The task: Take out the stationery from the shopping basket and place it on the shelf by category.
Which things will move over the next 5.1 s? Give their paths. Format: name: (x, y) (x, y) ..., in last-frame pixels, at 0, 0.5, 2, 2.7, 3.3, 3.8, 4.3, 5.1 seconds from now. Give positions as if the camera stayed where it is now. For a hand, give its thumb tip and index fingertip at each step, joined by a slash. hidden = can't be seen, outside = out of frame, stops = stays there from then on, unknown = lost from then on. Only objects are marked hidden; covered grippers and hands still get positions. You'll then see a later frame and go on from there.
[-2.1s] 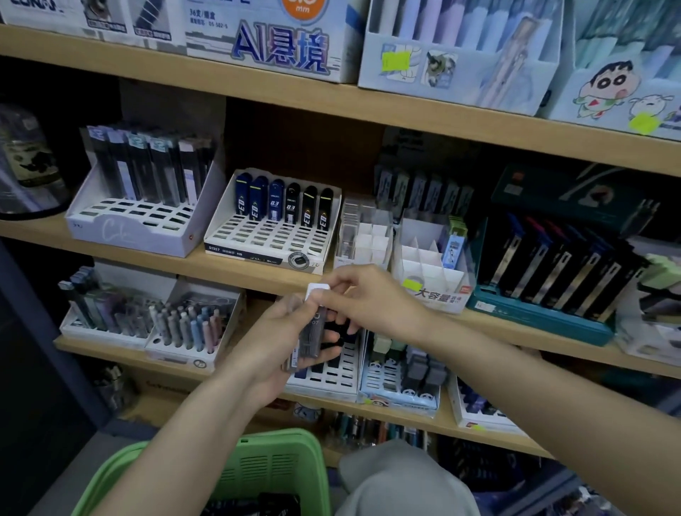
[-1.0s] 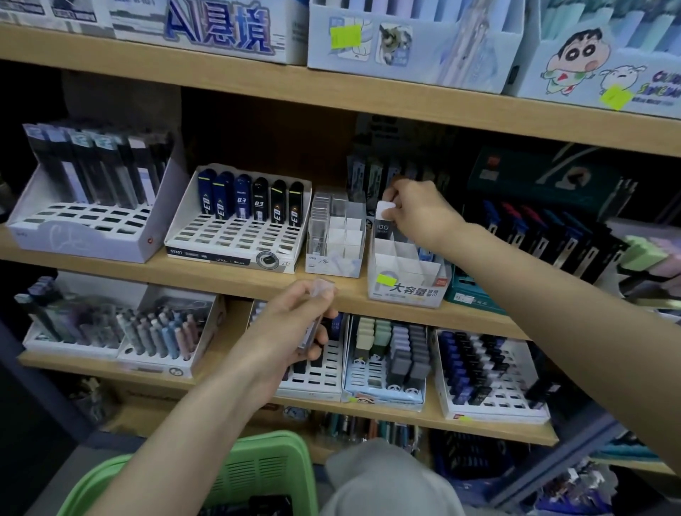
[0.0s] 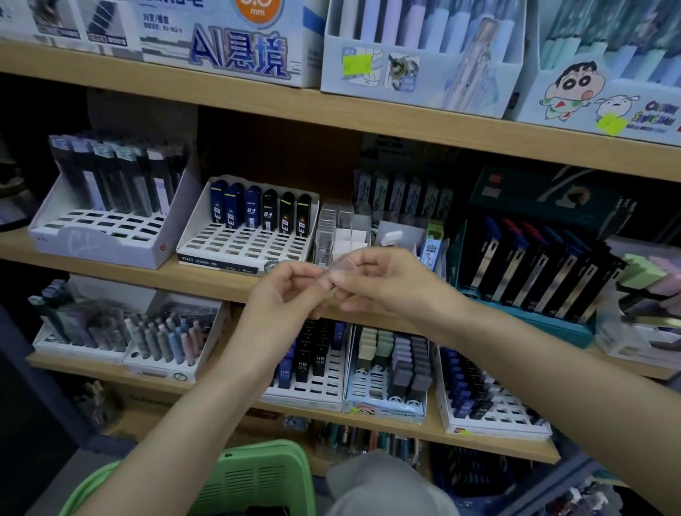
clear lead refill case: (336, 273) hidden hidden hidden hidden hidden hidden (388, 216)
left hand: (332, 276)/(331, 272) (340, 247)/(340, 228) (399, 297)/(409, 278) (402, 294)/(410, 276) (400, 297)/(408, 279) (401, 297)/(409, 278) (398, 298)/(408, 279) (398, 299)/(410, 272)
right hand: (330, 281)/(324, 277) (426, 197)/(424, 192) (412, 287)/(418, 263) (431, 231)/(430, 228) (431, 226)/(433, 219) (428, 232)/(427, 216) (394, 203)/(389, 208) (386, 184)/(390, 187)

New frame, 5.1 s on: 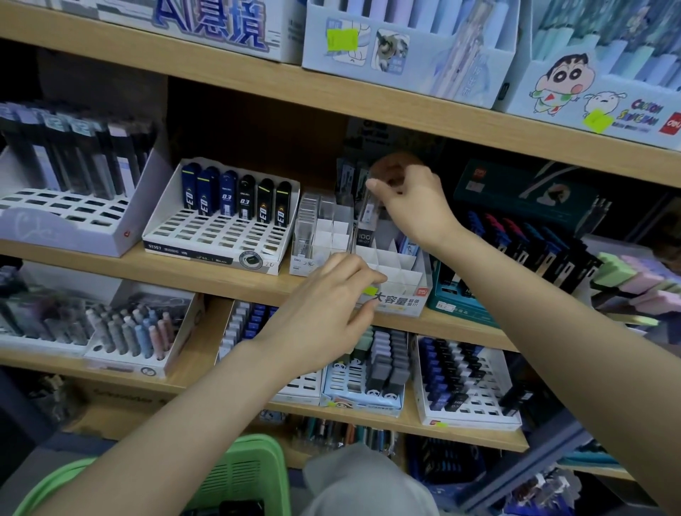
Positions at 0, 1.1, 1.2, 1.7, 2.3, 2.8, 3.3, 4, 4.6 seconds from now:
clear lead refill case: (371, 207) (342, 187) (333, 193) (329, 208) (326, 217) (325, 214) hidden hidden hidden
left hand: (379, 293)/(392, 266) (306, 230)/(310, 208) (304, 241)/(310, 212) (305, 248)/(316, 215) (309, 248)/(316, 211) (308, 248)/(316, 207) (163, 397)/(153, 396) outside outside
right hand: (370, 174)/(374, 178) (358, 173)/(349, 181) (348, 174)/(343, 185) (328, 180)/(327, 182) (323, 209)/(324, 202) (328, 199)/(329, 193) (235, 324)/(237, 316) outside outside

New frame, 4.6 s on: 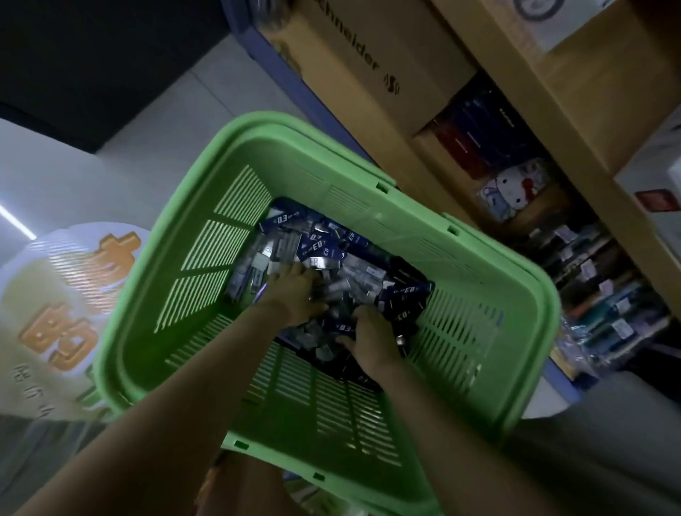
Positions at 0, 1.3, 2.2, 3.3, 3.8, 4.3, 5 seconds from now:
dark blue lead tube: hidden (366, 256) (481, 313) hidden hidden hidden hidden
white-capped grey lead case: hidden (324, 265) (388, 335) hidden hidden hidden hidden
clear lead refill cases: hidden (291, 277) (326, 331) hidden hidden hidden hidden
left hand: (326, 305)/(315, 274) (312, 289)/(314, 282) (378, 306)/(427, 338) unknown
right hand: (337, 335)/(351, 317) (347, 277)/(346, 261) (453, 368)/(430, 362) unknown

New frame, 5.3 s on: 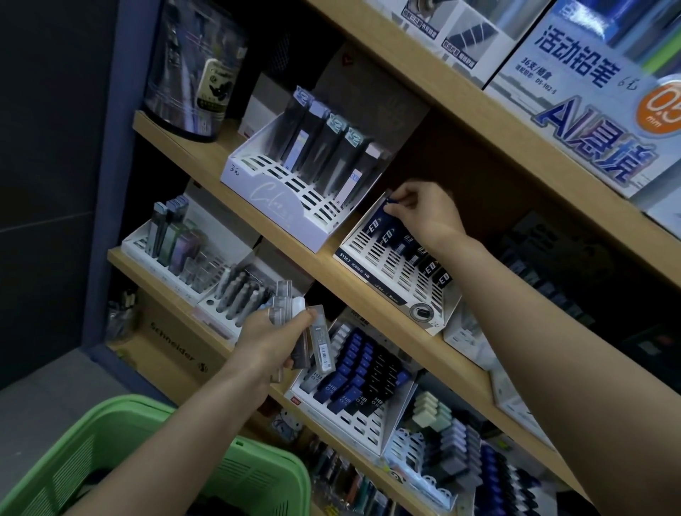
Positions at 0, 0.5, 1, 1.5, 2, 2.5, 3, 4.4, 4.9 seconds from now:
clear lead refill case: (320, 340) (315, 323) (355, 328) (556, 295) (524, 307) (503, 295) (498, 301) hidden hidden
white-capped grey lead case: (300, 333) (290, 319) (312, 332) (348, 378) (395, 379) (396, 382) (388, 382) (474, 387) (558, 331)
clear lead refill cases: (281, 316) (270, 306) (293, 318) (338, 355) (385, 359) (386, 362) (380, 361) (405, 377) (436, 391)
left hand: (313, 309)/(310, 322) (309, 293)/(302, 310) (335, 308)/(330, 326) (372, 358)/(359, 381) (422, 358)/(409, 381) (425, 362)/(409, 384) (418, 362)/(401, 382) (438, 354)/(431, 381) (472, 366)/(464, 386)
right hand: (386, 204)/(385, 196) (346, 238)/(342, 223) (348, 316)/(354, 304) (582, 283)/(588, 285) (534, 292)/(541, 288) (508, 283)/(507, 282) (499, 292)/(500, 287) (466, 383)/(477, 345) (570, 324)/(583, 315)

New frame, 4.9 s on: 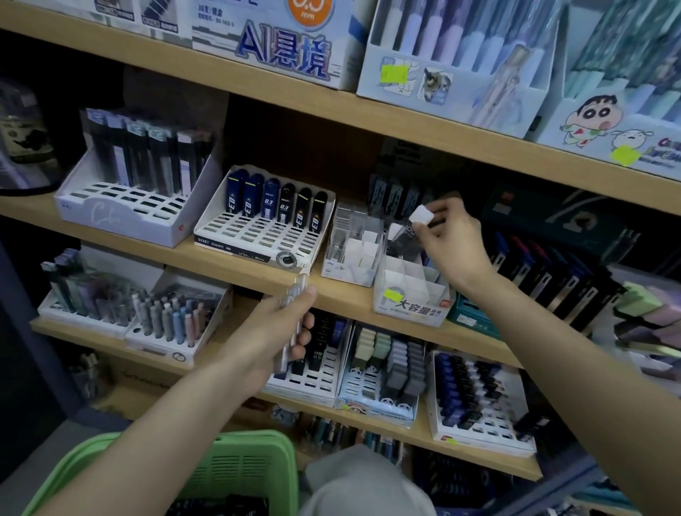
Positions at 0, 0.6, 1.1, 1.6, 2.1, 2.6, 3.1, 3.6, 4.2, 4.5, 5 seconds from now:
white-capped grey lead case: (412, 228) (397, 232) (398, 232) (398, 232) (398, 232) (398, 232) (398, 232) (398, 232) hidden hidden hidden
clear lead refill case: hidden hidden (319, 318) (331, 309) (359, 255) (361, 230) (360, 227) hidden hidden hidden hidden
clear lead refill case: hidden hidden hidden hidden hidden hidden hidden (285, 328) (381, 226) (374, 218) (372, 221)
clear lead refill cases: (291, 319) (299, 324) (308, 334) (275, 328) (253, 329) (263, 335) (274, 336) (274, 347) (268, 346) (277, 346) (276, 341)
left hand: (317, 286)/(317, 306) (327, 289)/(329, 307) (347, 319)/(350, 324) (315, 308)/(320, 303) (288, 288)/(271, 320) (283, 299)/(287, 312) (293, 294)/(301, 306) (283, 276)/(311, 280) (281, 311)/(280, 319) (285, 303)/(295, 309) (290, 305)/(292, 316)
right hand: (415, 217)/(428, 205) (398, 230)/(398, 217) (325, 297)/(329, 308) (332, 314)/(330, 302) (348, 255)/(357, 238) (360, 209)/(360, 200) (357, 218)/(359, 203) (274, 325)/(272, 297) (386, 218)/(390, 217) (376, 208)/(385, 197) (376, 197)/(379, 195)

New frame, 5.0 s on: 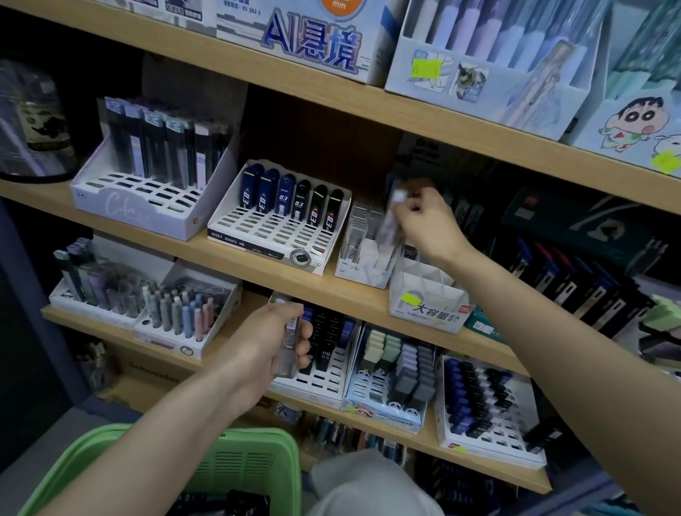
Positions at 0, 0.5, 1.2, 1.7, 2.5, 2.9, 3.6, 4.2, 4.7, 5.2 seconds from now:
clear lead refill case: (389, 221) (386, 229) (371, 239) hidden hidden hidden hidden hidden hidden hidden
clear lead refill cases: (288, 340) (301, 340) (303, 336) (318, 323) (395, 273) (393, 225) (375, 244) hidden hidden hidden
left hand: (303, 304)/(306, 315) (317, 305)/(319, 310) (326, 303)/(331, 310) (332, 318)/(344, 296) (381, 264)/(387, 263) (372, 280)/(380, 238) (372, 284)/(380, 239) (370, 287)/(379, 241) (176, 444)/(167, 438) outside
right hand: (395, 197)/(397, 195) (386, 219)/(385, 207) (369, 236)/(373, 222) (363, 227)/(356, 226) (390, 272)/(395, 245) (395, 206)/(403, 194) (369, 229)/(370, 225) (385, 230)/(372, 217) (273, 395)/(270, 380) outside

